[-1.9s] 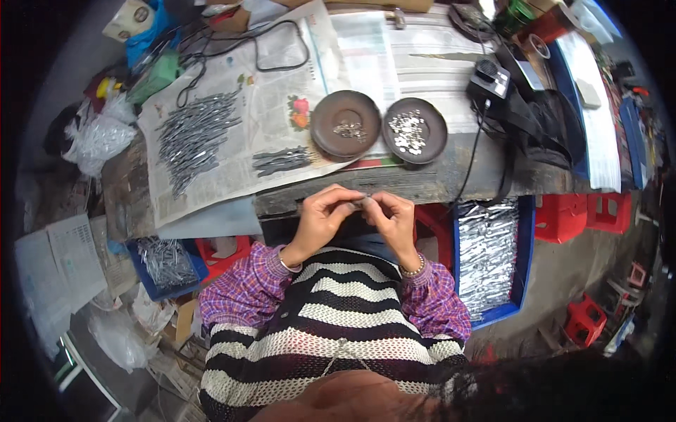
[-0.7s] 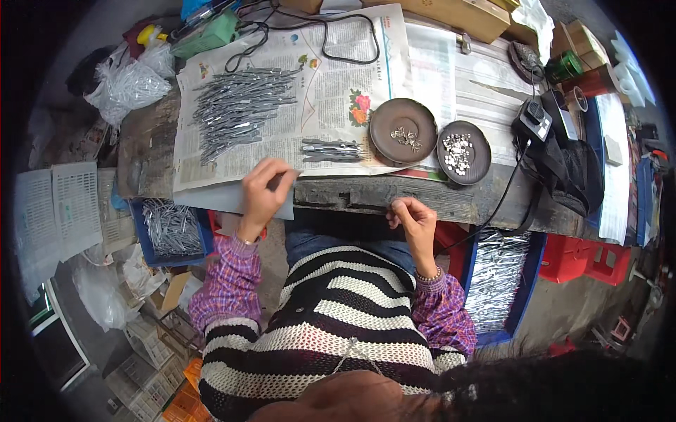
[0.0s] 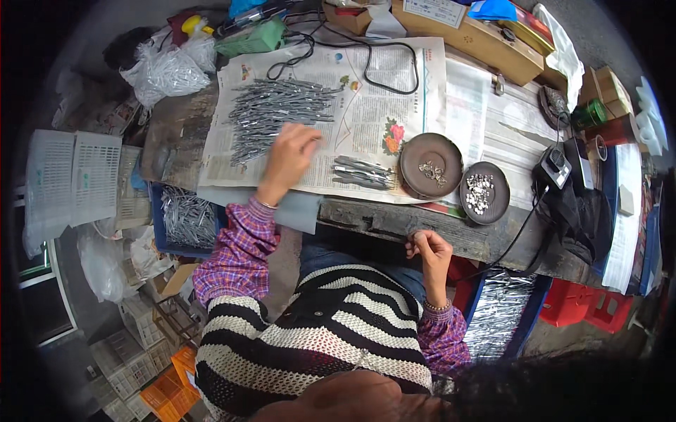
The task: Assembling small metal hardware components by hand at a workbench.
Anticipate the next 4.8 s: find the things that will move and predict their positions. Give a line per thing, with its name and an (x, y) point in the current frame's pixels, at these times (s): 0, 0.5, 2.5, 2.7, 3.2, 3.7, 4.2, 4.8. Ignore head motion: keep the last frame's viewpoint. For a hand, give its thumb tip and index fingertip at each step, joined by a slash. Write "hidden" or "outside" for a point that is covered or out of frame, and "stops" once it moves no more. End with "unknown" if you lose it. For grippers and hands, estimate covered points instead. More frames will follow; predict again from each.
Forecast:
slim metal handle piece: hidden (305, 131) (426, 237) (423, 239) (414, 238) (410, 236) (408, 237) (399, 222)
left hand: (317, 145)/(320, 138) (304, 137)/(308, 130) (412, 212)/(419, 210) (415, 234)/(421, 226) (410, 232)/(413, 222) (404, 234)/(411, 218) (404, 229)/(408, 214) (397, 218)/(402, 217)
right hand: (418, 233)/(410, 237) (416, 233)/(409, 237) (426, 250)/(425, 234) (425, 250)/(423, 234) (416, 250)/(417, 234) (409, 253)/(407, 236) (406, 251)/(406, 234) (482, 221)/(491, 208)

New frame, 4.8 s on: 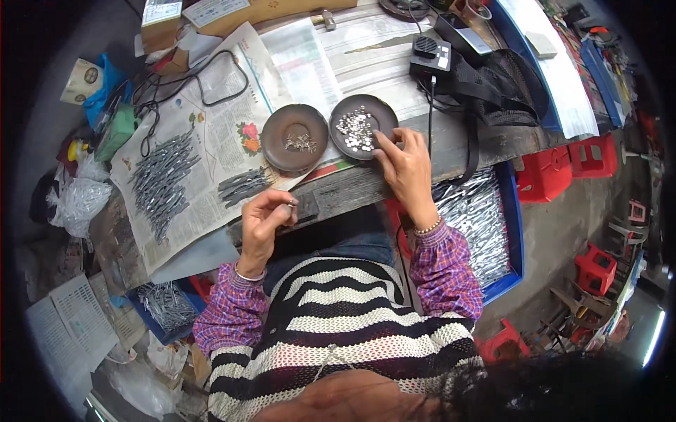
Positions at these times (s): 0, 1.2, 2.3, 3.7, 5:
slim metal handle piece: (289, 209) (314, 211) (319, 209) (318, 206) (203, 260)
left hand: (285, 207)/(289, 203) (308, 217)/(311, 202) (313, 217)/(318, 204) (315, 215)/(321, 201) (210, 251)/(206, 253)
right hand: (381, 153)/(381, 136) (325, 211)/(324, 205) (329, 206)/(326, 204) (334, 201)/(335, 197) (331, 201)/(330, 206)

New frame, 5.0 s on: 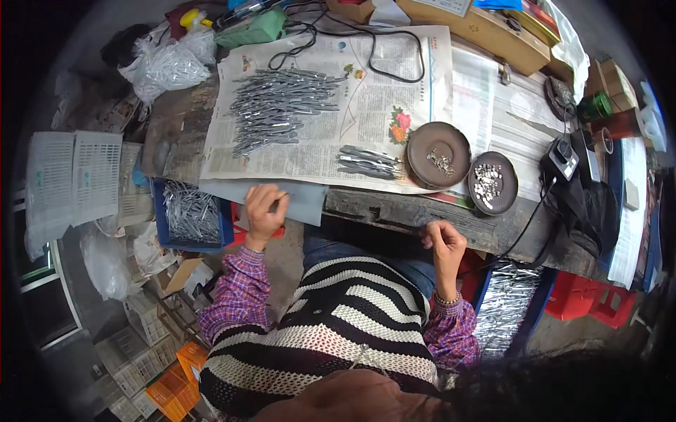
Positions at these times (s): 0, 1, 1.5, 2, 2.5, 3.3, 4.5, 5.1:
slim metal handle piece: (275, 200) (401, 231) (384, 168) hidden hidden hidden hidden hidden
bundle of assembled metal pieces: (369, 162) (369, 162) (369, 162) (371, 166) (355, 154) (365, 151) (526, 287) (522, 289)
left hand: (287, 196)/(283, 196) (392, 235)/(403, 227) (373, 172)/(383, 166) (355, 172)/(373, 153) (344, 157)/(359, 141) (362, 156)/(361, 127) (356, 163)/(362, 161) (360, 170)/(365, 169)
right hand: (431, 224)/(426, 227) (403, 235)/(405, 233) (408, 232)/(402, 232) (398, 224)/(395, 221) (391, 222)/(392, 218) (360, 176)/(387, 133) (522, 281)/(526, 279) (526, 283)/(526, 283)

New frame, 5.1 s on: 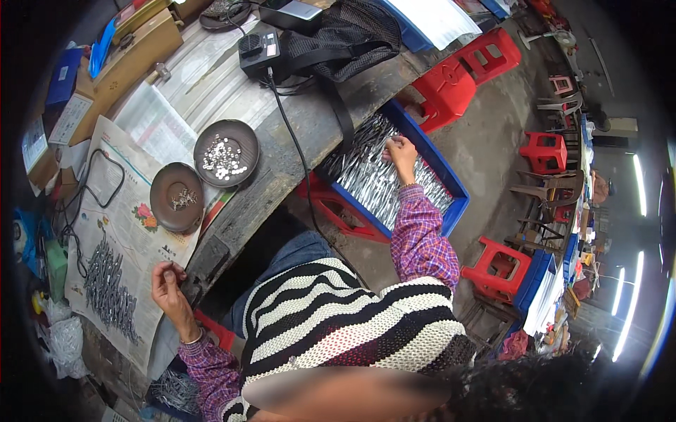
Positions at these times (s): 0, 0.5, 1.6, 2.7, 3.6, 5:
left hand: (166, 270)/(169, 264) (171, 268)/(173, 264) (172, 268)/(175, 264) (177, 272)/(178, 267) (191, 261)/(191, 256) (193, 262)/(191, 258)
right hand: (387, 140)/(389, 139) (380, 139)/(381, 141) (376, 142)/(376, 146) (363, 140)/(368, 141) (356, 239)/(349, 229) (336, 245)/(322, 236)

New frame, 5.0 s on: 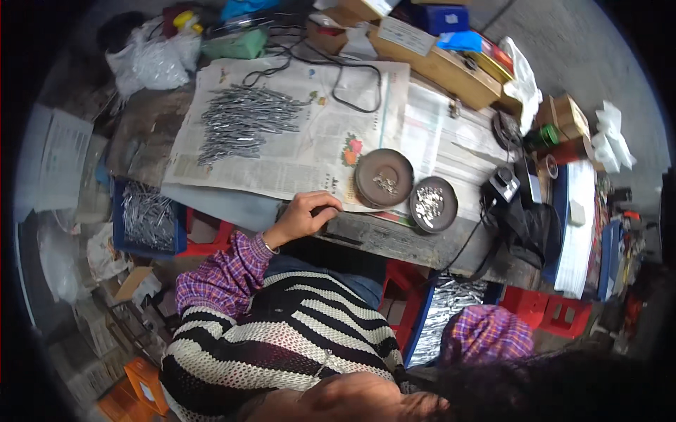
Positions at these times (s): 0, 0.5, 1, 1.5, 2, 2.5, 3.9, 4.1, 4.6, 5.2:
slim metal handle piece: hidden hidden (302, 104) (332, 152) (394, 232) (394, 235) (387, 233) (384, 235) (378, 235) (377, 237)
left hand: (332, 212)/(335, 209) (316, 181)/(323, 174) (299, 108)/(303, 104) (330, 160)/(336, 155) (373, 189)/(384, 180) (379, 183)/(384, 180) (374, 229)/(378, 227) (376, 231)/(378, 225) (375, 228)/(377, 218) (373, 232)/(377, 219)
right hand: (403, 317)/(401, 303) (350, 276)/(349, 268) (333, 269)/(329, 264) (353, 248)/(350, 242) (395, 241)/(382, 246) (395, 240)/(388, 245) (385, 241)/(375, 233) (383, 244)/(375, 232) (376, 247)/(374, 234) (374, 252)/(367, 240)

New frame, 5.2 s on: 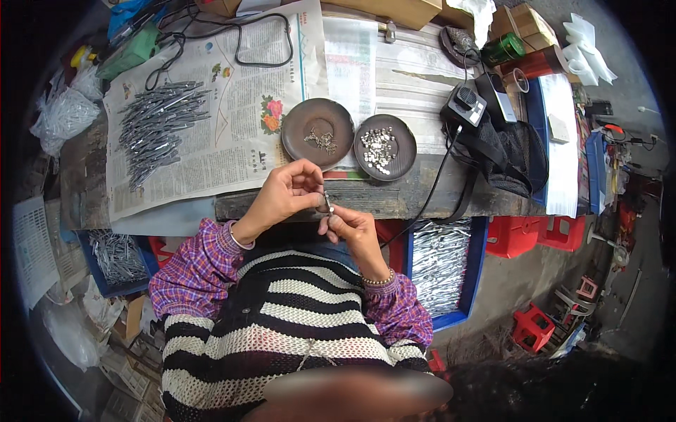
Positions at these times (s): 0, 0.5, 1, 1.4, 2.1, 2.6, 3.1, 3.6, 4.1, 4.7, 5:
left hand: (320, 199)/(321, 183) (322, 201)/(324, 195) (313, 195)/(318, 189) (319, 197)/(323, 190) (321, 210)/(330, 198) (322, 210)/(331, 199) (325, 212)/(334, 204) (322, 210)/(331, 201) (323, 210)/(332, 202) (324, 209)/(334, 201) (318, 210)/(331, 201)
right hand: (330, 219)/(318, 208) (330, 220)/(318, 211) (389, 191)/(391, 176) (388, 185)/(393, 176) (335, 210)/(341, 202) (337, 208)/(345, 202) (338, 208)/(341, 198) (342, 205)/(335, 206) stops

